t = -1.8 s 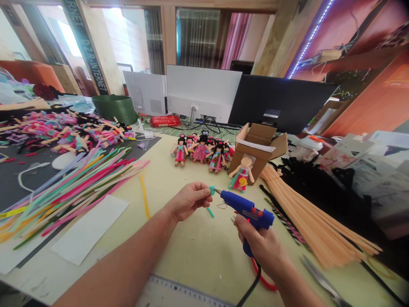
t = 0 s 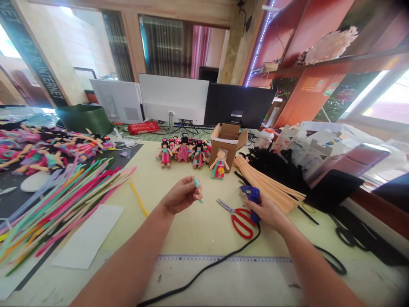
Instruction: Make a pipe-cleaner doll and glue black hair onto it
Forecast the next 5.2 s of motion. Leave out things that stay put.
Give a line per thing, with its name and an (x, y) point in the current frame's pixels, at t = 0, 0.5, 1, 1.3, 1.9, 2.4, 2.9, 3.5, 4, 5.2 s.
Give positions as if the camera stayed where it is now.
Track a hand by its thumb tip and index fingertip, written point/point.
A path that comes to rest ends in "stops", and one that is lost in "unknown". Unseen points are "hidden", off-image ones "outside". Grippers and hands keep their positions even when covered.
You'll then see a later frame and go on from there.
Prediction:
blue hot glue gun: (252, 197) (248, 189) stops
red-handled scissors: (237, 217) (232, 215) (223, 190) (216, 189) (212, 205) (213, 206) (210, 199) (209, 193) (209, 193) (214, 190)
small teal pipe-cleaner coil: (197, 182) (191, 181) (186, 178) (184, 176) (191, 180) (193, 180) (195, 178) stops
left hand: (198, 182)/(196, 187) (193, 181)/(190, 186) (189, 177)/(187, 182) (187, 175)/(185, 180) (192, 178)/(190, 182) (194, 179)/(192, 182) (196, 178)/(192, 181) (198, 177)/(195, 180) (199, 177)/(195, 180) (198, 180)/(196, 184)
right hand: (246, 200)/(248, 200) (240, 216)/(236, 215) (225, 190)/(218, 182) (219, 180)/(207, 181) (211, 193)/(200, 186) (212, 193)/(200, 186) (211, 193)/(201, 183) (210, 193)/(202, 182) (211, 195)/(203, 182) (214, 192)/(205, 180)

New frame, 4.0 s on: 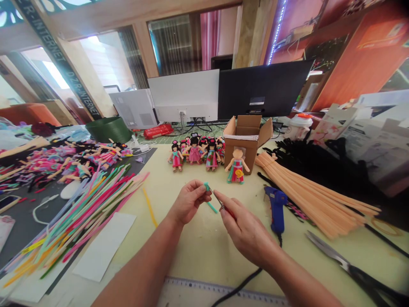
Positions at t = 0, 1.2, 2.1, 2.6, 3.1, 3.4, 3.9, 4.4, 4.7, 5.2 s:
red-handled scissors: (222, 206) (227, 203) (228, 207) (230, 207) (223, 199) (223, 199) (216, 198) stops
small teal pipe-cleaner coil: (207, 187) (205, 191) (205, 196) (205, 194) stops
left hand: (207, 187)/(205, 190) (207, 190)/(204, 196) (207, 194)/(203, 199) (207, 193)/(204, 197) (205, 192)/(203, 193) (206, 191)/(204, 187) stops
right hand: (223, 210)/(214, 192) (228, 207)/(215, 191) (233, 212)/(214, 197) (232, 211)/(214, 195) stops

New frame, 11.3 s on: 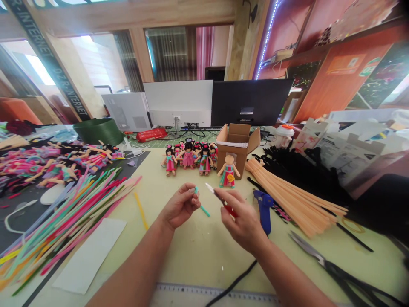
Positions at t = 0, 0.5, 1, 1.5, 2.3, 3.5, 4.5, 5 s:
red-handled scissors: (225, 204) (234, 203) (245, 202) stops
small teal pipe-cleaner coil: (196, 190) (204, 195) (215, 201) (215, 201) (216, 201) (215, 204) (216, 206) (216, 207)
left hand: (196, 190)/(194, 188) (203, 195)/(201, 192) (215, 201)/(212, 199) (216, 204)/(215, 198) (217, 204)/(214, 203) (216, 203)/(214, 204) (215, 203)/(212, 208) (217, 205)/(212, 210)
right hand: (223, 207)/(214, 190) (229, 208)/(227, 207) (216, 203)/(213, 198) (217, 202)/(215, 204) (218, 202)/(219, 204) (218, 205)/(214, 202) (215, 209)/(211, 205) (215, 211)/(210, 206)

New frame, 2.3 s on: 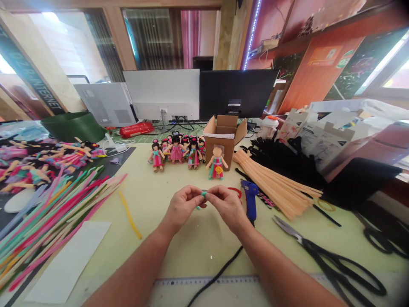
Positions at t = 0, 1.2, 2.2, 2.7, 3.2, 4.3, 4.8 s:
right hand: (206, 194)/(207, 196) (206, 197)/(202, 195) (203, 202)/(199, 197) (203, 203)/(198, 199) (203, 201)/(200, 198) (205, 197)/(206, 198) (204, 198)/(208, 201)

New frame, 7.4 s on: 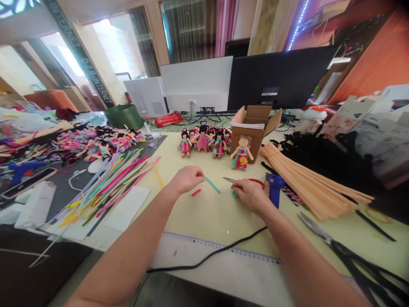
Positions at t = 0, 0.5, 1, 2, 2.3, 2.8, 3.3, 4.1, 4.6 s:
short red pipe-cleaner piece: (196, 193) (216, 191) (226, 185) (222, 190) (222, 188) (220, 183) stops
left hand: (203, 180)/(203, 182) (211, 191)/(211, 193) (226, 186)/(223, 190) (224, 196)/(223, 198) (222, 192)/(221, 195) (222, 180)/(220, 183) (218, 176)/(220, 183) (222, 182)/(218, 186) (222, 179)/(221, 184)
right hand: (236, 188)/(232, 189) (223, 189)/(219, 189) (231, 184)/(227, 187) (227, 186)/(225, 189) (227, 188)/(227, 189) (221, 188)/(226, 193) (227, 185)/(226, 190) (227, 185)/(229, 191) (225, 184)/(226, 189)

